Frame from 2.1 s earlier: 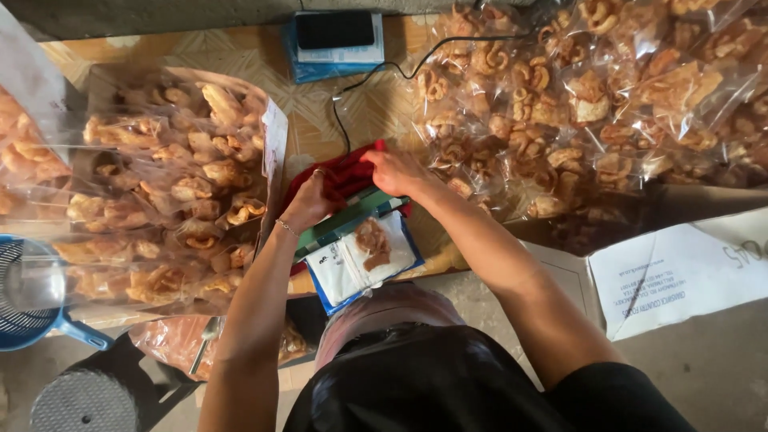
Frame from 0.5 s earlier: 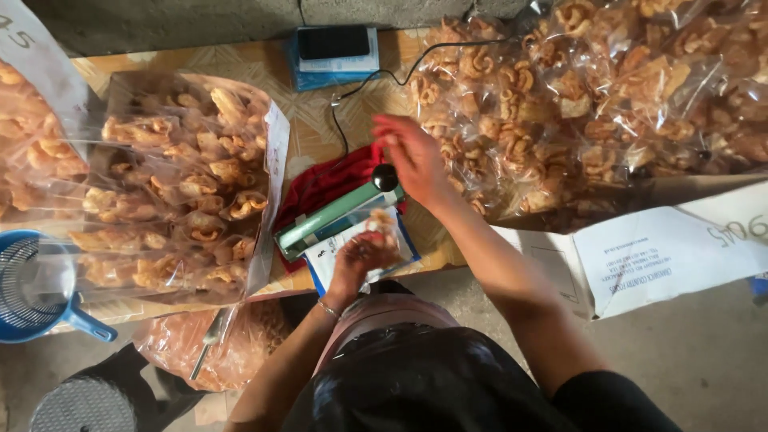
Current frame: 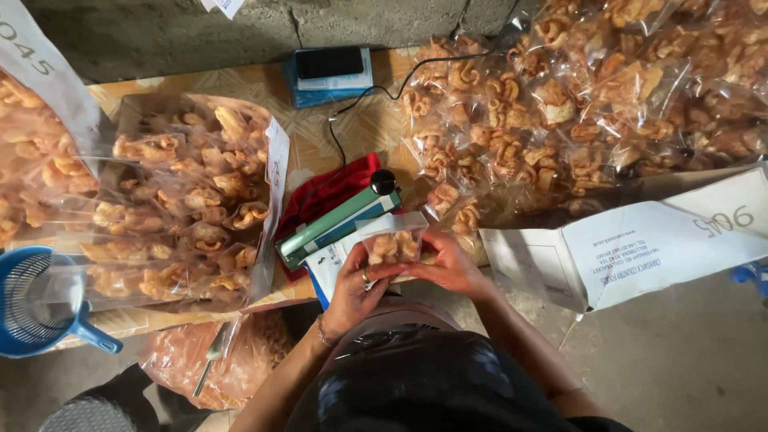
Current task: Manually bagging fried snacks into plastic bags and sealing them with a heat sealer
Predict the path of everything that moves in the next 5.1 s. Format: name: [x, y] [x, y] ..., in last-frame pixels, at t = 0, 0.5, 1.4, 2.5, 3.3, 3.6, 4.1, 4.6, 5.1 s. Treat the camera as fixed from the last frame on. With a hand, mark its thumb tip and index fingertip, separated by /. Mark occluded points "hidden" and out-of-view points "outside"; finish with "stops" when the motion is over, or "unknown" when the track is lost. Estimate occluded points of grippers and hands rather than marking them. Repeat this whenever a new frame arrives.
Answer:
small clear bag of fried snacks: [394, 245] [384, 251] [371, 251] [362, 247] [369, 255] [624, 84] hidden hidden hidden
small clear bag of fried snacks: [248, 215] [248, 215] [248, 215] [248, 215] [248, 215] [245, 215] [350, 241] [371, 254] [370, 262]
left hand: [394, 273]/[404, 266] [382, 280]/[387, 271] [370, 285]/[373, 272] [348, 252]/[349, 223] [356, 248]/[335, 222] [232, 223]/[243, 214] [345, 239]/[345, 240] [384, 284]/[357, 230] [387, 307]/[362, 238]
right hand: [404, 271]/[401, 241] [383, 282]/[383, 238] [375, 281]/[375, 234] [362, 270]/[355, 235] [375, 248]/[374, 246] [616, 185]/[592, 122] [327, 273]/[356, 175] [359, 282]/[375, 227] [368, 273]/[372, 267]

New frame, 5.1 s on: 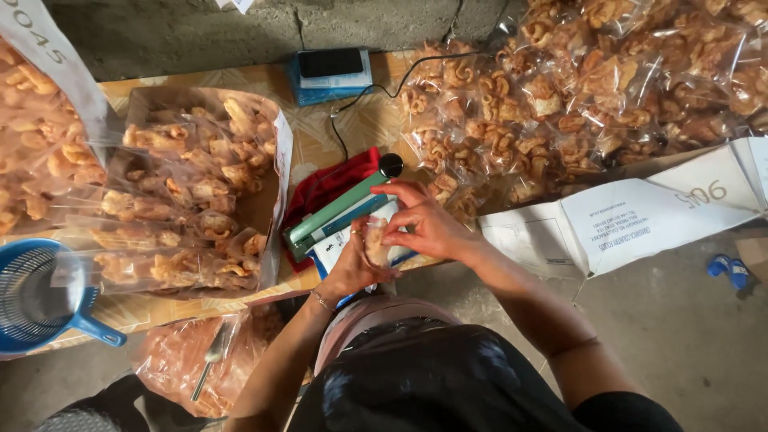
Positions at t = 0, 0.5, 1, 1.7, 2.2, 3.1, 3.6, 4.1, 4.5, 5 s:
small clear bag of fried snacks: [378, 239] [396, 261] [393, 258] [375, 231] [388, 252] [372, 228] [368, 223] [372, 210] [370, 211] [376, 223]
left hand: [395, 284]/[368, 218] [396, 307]/[414, 245] [392, 300]/[406, 254] [357, 246]/[350, 243] [363, 243]/[359, 232] [339, 181]/[347, 182] [350, 196]/[344, 178] [381, 227]/[363, 205] [383, 228]/[366, 205] [387, 241]/[376, 217]
right hand: [380, 243]/[384, 239] [401, 237]/[401, 229] [440, 265]/[408, 238] [402, 229]/[406, 236] [404, 230]/[402, 234] [383, 187]/[384, 189] [354, 160]/[351, 156] [365, 162]/[360, 159] [366, 161]/[361, 160] [362, 149]/[349, 138]

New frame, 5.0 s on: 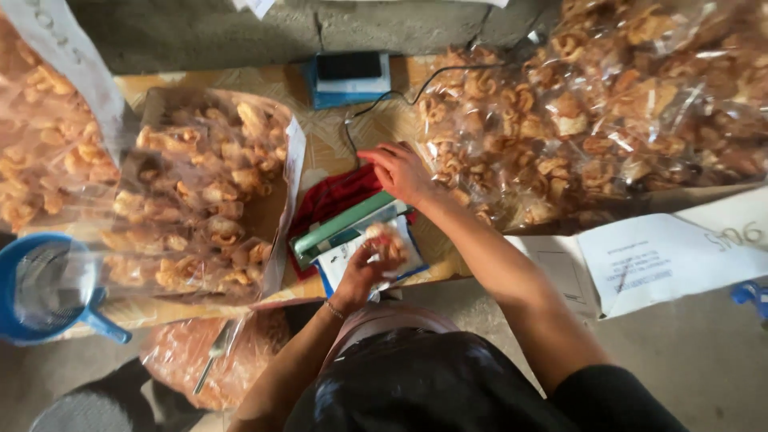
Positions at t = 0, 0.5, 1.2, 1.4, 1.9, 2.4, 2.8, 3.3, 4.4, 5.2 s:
small clear bag of fried snacks: [384, 242] [402, 250] [463, 217] [672, 115] hidden hidden hidden hidden hidden hidden
small clear bag of fried snacks: [256, 252] [256, 252] [256, 252] [256, 252] [256, 252] [256, 252] [256, 252] [256, 252] [244, 257] [400, 257]
left hand: [394, 259]/[385, 232] [400, 281]/[405, 275] [393, 303]/[382, 262] [380, 292]/[368, 262] [375, 300]/[370, 278] [377, 297]/[375, 278] [377, 297]/[375, 277] [377, 296]/[376, 276] [254, 247]/[250, 245] [409, 297]/[382, 229]
right hand: [376, 163]/[363, 152] [405, 282]/[404, 236] [482, 206]/[473, 181] [447, 171]/[442, 157] [414, 186]/[414, 187] [411, 188]/[412, 189] [410, 189]/[412, 193] [409, 190]/[411, 193] [445, 196]/[453, 182] [385, 273]/[416, 220]

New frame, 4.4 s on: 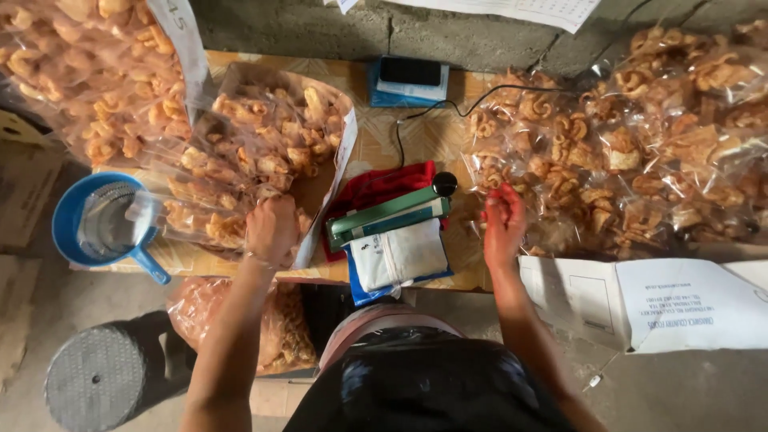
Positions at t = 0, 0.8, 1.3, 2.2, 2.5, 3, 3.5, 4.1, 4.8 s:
small clear bag of fried snacks: [286, 223] [432, 245] [425, 250] [425, 270] [421, 273] [413, 248] [413, 250] [414, 235] [415, 236]
left hand: [295, 217]/[292, 214] [434, 288]/[420, 218] [425, 300]/[433, 247] [398, 284]/[400, 289] [398, 250]/[400, 240] [391, 202]/[394, 182] [391, 209]/[392, 190] [415, 240]/[400, 220] [421, 239]/[411, 217]
right hand: [486, 200]/[496, 188] [416, 259]/[455, 214] [455, 246]/[444, 232] [449, 283]/[448, 286] [433, 242]/[431, 246] [422, 212]/[409, 215] [429, 159]/[409, 146] [420, 182]/[408, 181] [422, 174]/[416, 169]

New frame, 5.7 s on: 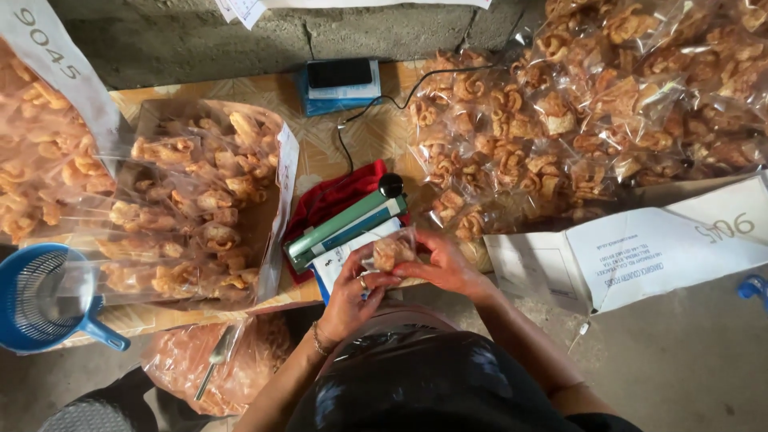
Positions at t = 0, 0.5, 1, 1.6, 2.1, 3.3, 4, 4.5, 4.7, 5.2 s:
small clear bag of fried snacks: [391, 251] [384, 277] [679, 92] hidden hidden hidden hidden hidden hidden hidden
left hand: [383, 284]/[397, 280] [366, 247]/[361, 244] [274, 227]/[270, 213] [319, 279]/[321, 270] [324, 281]/[325, 273] [326, 283]/[326, 275] [327, 283]/[328, 274] [332, 315]/[322, 307] [327, 292]/[307, 289] [363, 170]/[351, 187]
right hand: [393, 275]/[391, 248] [383, 296]/[372, 246] [529, 170]/[506, 136] [405, 188]/[406, 191] [404, 192]/[403, 191] [404, 195]/[404, 190] [403, 195]/[402, 194] [403, 194]/[402, 196] [406, 193]/[405, 196] [418, 186]/[412, 191]

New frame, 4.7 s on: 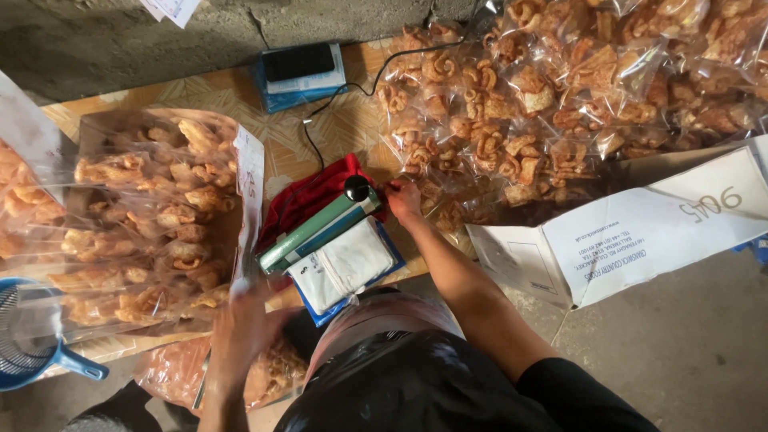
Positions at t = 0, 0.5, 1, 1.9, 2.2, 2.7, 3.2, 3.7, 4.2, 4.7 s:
small clear bag of fried snacks: hidden hidden hidden hidden hidden hidden hidden [171, 190] [329, 268] [349, 264]
left hand: [300, 306]/[279, 305] [330, 169]/[322, 186] [338, 171]/[329, 188] [332, 180]/[322, 166] [333, 180]/[322, 167] [334, 170]/[318, 161] [237, 189]/[226, 180] [199, 195]/[190, 190] [309, 269]/[316, 265] [382, 308]/[339, 242]
right hand: [383, 185]/[383, 188] [393, 179]/[388, 183] [401, 173]/[395, 180] [397, 171]/[392, 176] [395, 173]/[389, 179] [387, 197]/[384, 181] [392, 185]/[404, 180] [419, 204]/[416, 195] [311, 303]/[314, 222] [338, 292]/[344, 240]

